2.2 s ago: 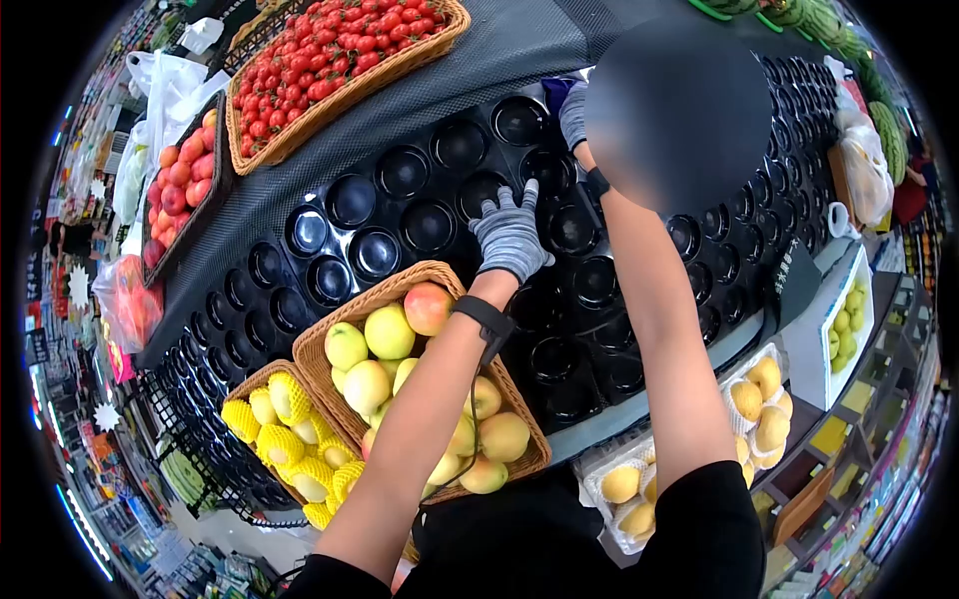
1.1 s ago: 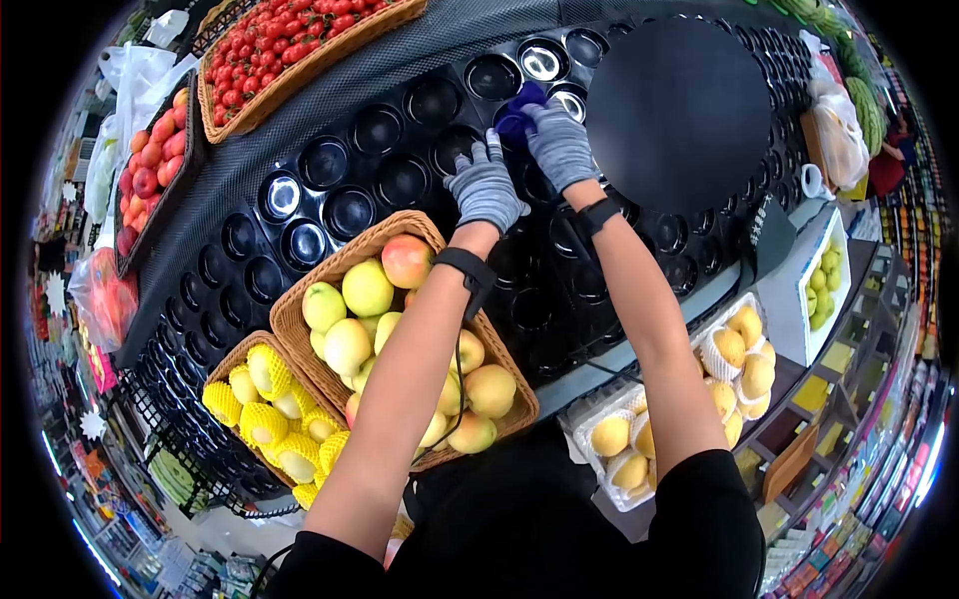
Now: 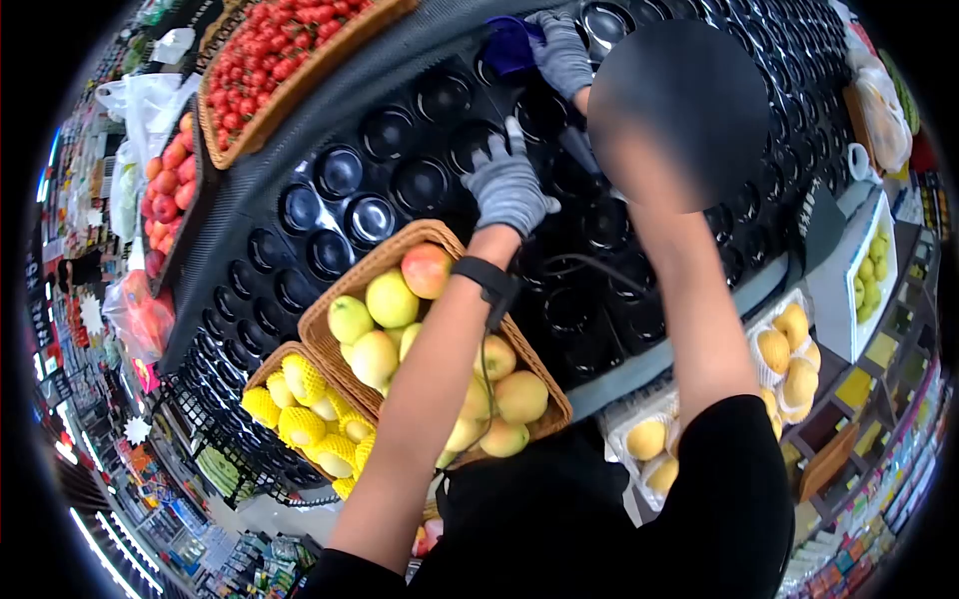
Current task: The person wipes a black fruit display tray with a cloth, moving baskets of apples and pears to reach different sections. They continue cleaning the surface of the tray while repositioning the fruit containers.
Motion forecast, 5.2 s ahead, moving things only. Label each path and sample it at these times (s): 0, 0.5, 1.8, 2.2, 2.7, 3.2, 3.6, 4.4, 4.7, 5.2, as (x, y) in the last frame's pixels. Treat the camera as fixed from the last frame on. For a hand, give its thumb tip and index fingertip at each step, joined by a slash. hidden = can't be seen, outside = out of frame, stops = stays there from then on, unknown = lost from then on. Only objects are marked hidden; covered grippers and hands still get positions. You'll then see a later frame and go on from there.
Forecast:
purple cleaning cloth: (509, 45) (636, 240) (717, 546) (672, 568) (730, 556) (828, 484) (872, 391) (819, 227) (679, 204) (718, 219)
left hand: (553, 205)/(506, 119) (557, 206)/(509, 119) (559, 221)/(521, 135) (735, 354)/(722, 337) (729, 579)/(739, 563) (825, 495)/(842, 480) (868, 413)/(880, 389) (681, 324)/(645, 305) (652, 309)/(621, 275) (647, 308)/(627, 275)
right hand: (534, 38)/(532, 23) (657, 262)/(650, 244) (717, 567)/(737, 551) (679, 579)/(679, 570) (734, 568)/(736, 548) (828, 493)/(838, 476) (873, 392)/(870, 377) (817, 237)/(818, 210) (686, 204)/(676, 190) (723, 214)/(709, 194)

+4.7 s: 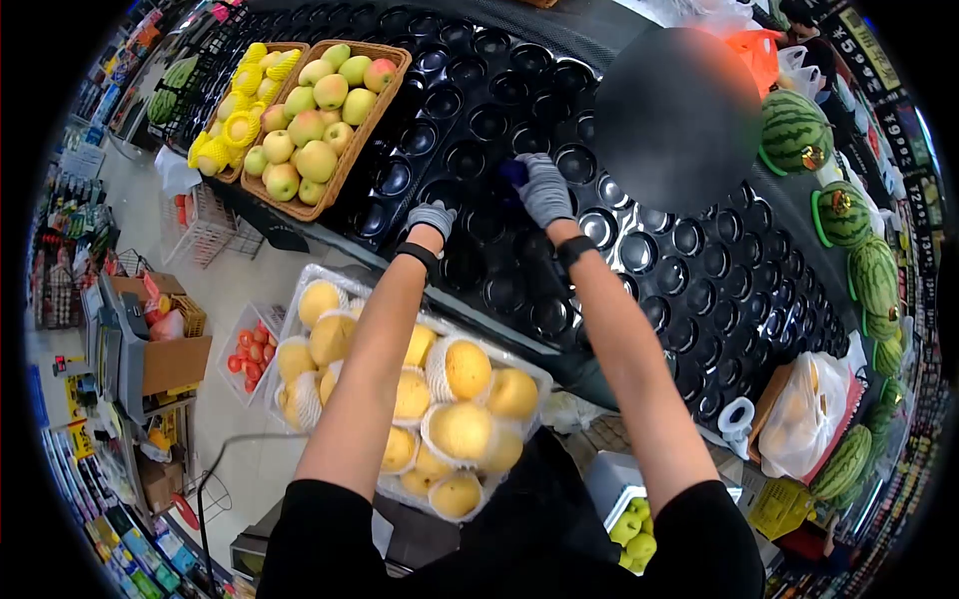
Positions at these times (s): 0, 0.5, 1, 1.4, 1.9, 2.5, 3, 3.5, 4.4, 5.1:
purple cleaning cloth: (514, 174) (531, 213) (532, 203) (537, 224) (525, 246) (496, 286) (465, 292) (493, 269) (506, 197) (494, 204)
left hand: (434, 252)/(446, 214) (431, 239)/(447, 214) (430, 248)/(444, 209) (429, 241)/(446, 211) (426, 238)/(448, 208) (439, 217)/(448, 209) (435, 222)/(447, 208) (428, 246)/(446, 208) stops
right hand: (519, 180)/(521, 163) (537, 212)/(541, 193) (545, 212)/(537, 188) (539, 223)/(540, 209) (527, 252)/(526, 242) (507, 296)/(490, 284) (478, 289)/(462, 272) (508, 273)/(485, 266) (513, 189)/(496, 172) (489, 201)/(486, 191)

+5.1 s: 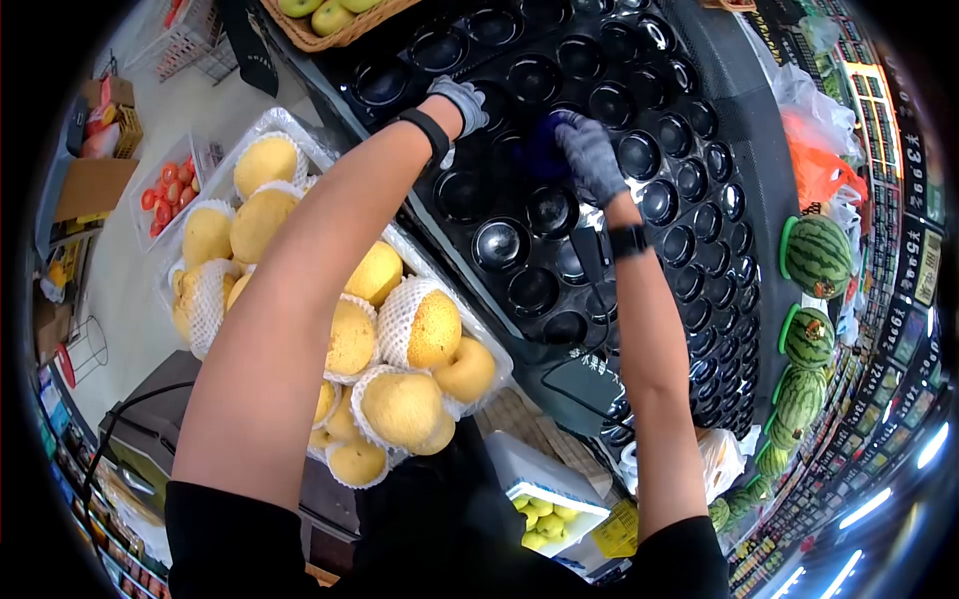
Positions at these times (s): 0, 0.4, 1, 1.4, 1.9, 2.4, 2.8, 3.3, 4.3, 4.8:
purple cleaning cloth: (545, 145) (563, 137) (588, 137) (647, 111) (705, 114) (703, 125) (715, 114) (578, 52) (577, 50) (614, 42)
left hand: (433, 152)/(476, 119) (439, 143)/(475, 120) (435, 155)/(476, 120) (436, 153)/(473, 120) (440, 158)/(472, 118) (436, 160)/(470, 119) (438, 156)/(474, 120) (442, 144)/(474, 120) (461, 126)/(472, 123) (451, 134)/(472, 121)
right hand: (544, 140)/(542, 127) (565, 141)/(576, 113) (580, 164)/(589, 126) (646, 120)/(661, 103) (702, 112)/(714, 106) (710, 110)/(702, 110) (723, 106)/(722, 107) (584, 59)/(588, 51) (579, 56)/(589, 52) (605, 31)/(610, 21)

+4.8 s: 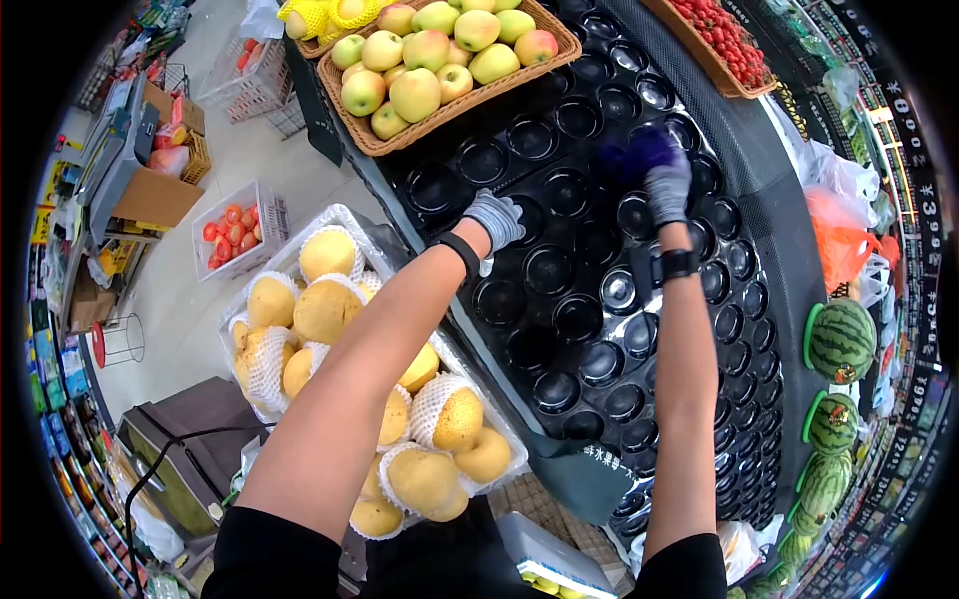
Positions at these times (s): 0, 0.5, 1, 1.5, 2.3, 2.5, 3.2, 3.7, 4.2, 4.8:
purple cleaning cloth: (637, 156) (605, 135) (547, 102) (553, 105) (592, 236) (566, 249) (527, 305) (518, 317) (640, 266) (651, 248)
left hand: (492, 243)/(512, 230) (488, 253)/(514, 235) (492, 250)/(513, 234) (486, 256)/(515, 233) (477, 262)/(514, 229) (479, 258)/(516, 231) (475, 265)/(514, 229) (477, 255)/(514, 225) (475, 265)/(517, 227) (473, 262)/(515, 224)
right hand: (628, 146)/(635, 133) (617, 128)/(610, 124) (562, 86)/(558, 79) (550, 113)/(554, 103) (583, 256)/(596, 231) (572, 253)/(583, 236) (529, 303)/(527, 277) (542, 312)/(553, 278) (634, 282)/(656, 256) (642, 256)/(660, 241)

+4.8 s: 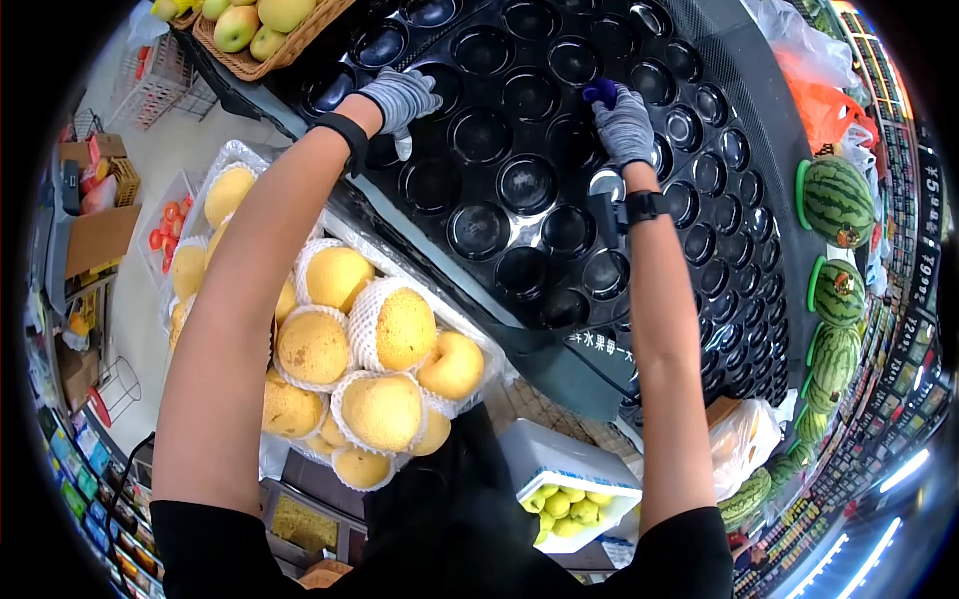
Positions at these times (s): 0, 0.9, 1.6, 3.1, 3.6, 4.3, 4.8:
purple cleaning cloth: (599, 94) (575, 129) (575, 127) (500, 128) (468, 243) (614, 194) (579, 231)
right hand: (590, 103)/(609, 86) (573, 142)/(582, 112) (560, 135)/(581, 117) (484, 132)/(499, 123) (479, 261)/(475, 230) (606, 200)/(624, 189) (583, 229)/(593, 204)

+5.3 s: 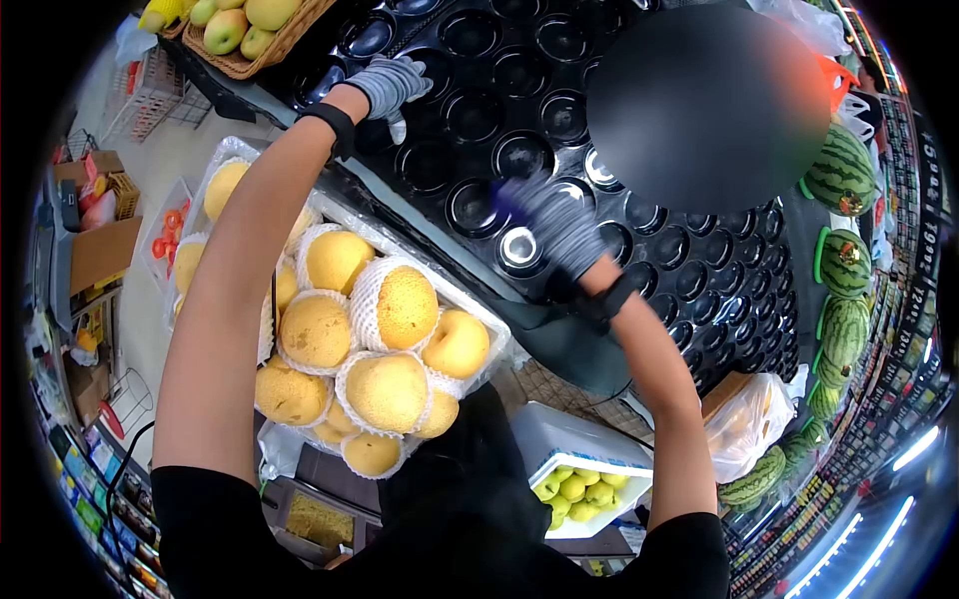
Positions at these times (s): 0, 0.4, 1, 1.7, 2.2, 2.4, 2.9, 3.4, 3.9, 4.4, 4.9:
purple cleaning cloth: (512, 199) (518, 183) (608, 83) (671, 21) (634, 41) (676, 48) (680, 36) (699, 42) (712, 46) (697, 55) (721, 58)
left hand: (383, 132)/(423, 81) (387, 136)/(423, 80) (388, 141)/(423, 84) (566, 100)/(587, 60) stops
right hand: (519, 212)/(511, 192) (530, 204)/(522, 173) (608, 99)/(619, 78) (674, 32)/(688, 25) (643, 57)/(642, 58) (681, 46)/(667, 42) (685, 30)/(670, 24) (671, 35)/(670, 36) (723, 57)/(720, 50) (705, 67)/(709, 61) (725, 52)/(719, 47)

